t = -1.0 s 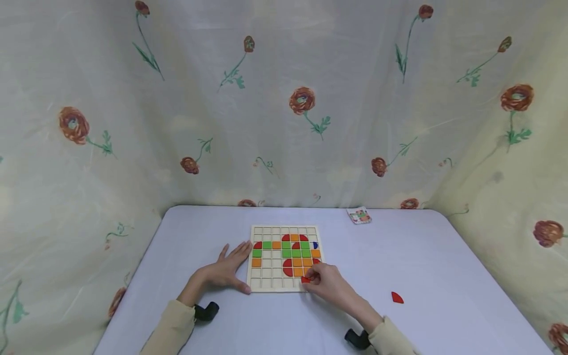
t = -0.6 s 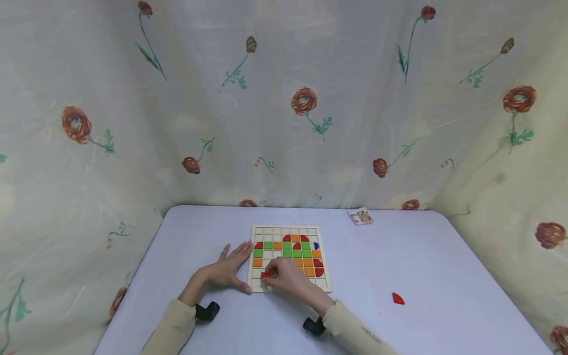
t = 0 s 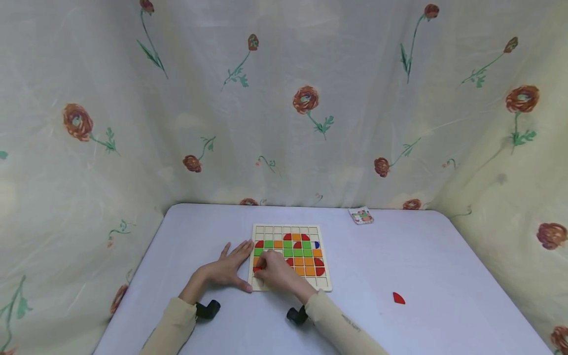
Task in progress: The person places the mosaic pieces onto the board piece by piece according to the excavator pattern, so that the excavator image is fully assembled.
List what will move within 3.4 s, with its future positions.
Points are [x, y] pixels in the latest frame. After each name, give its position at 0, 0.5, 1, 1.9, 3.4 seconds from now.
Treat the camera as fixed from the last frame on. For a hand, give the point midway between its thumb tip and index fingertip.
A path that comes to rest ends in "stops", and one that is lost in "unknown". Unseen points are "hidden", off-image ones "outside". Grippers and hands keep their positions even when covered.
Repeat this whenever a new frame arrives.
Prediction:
right hand: [262, 265] [263, 264] [281, 269] [395, 286] unknown

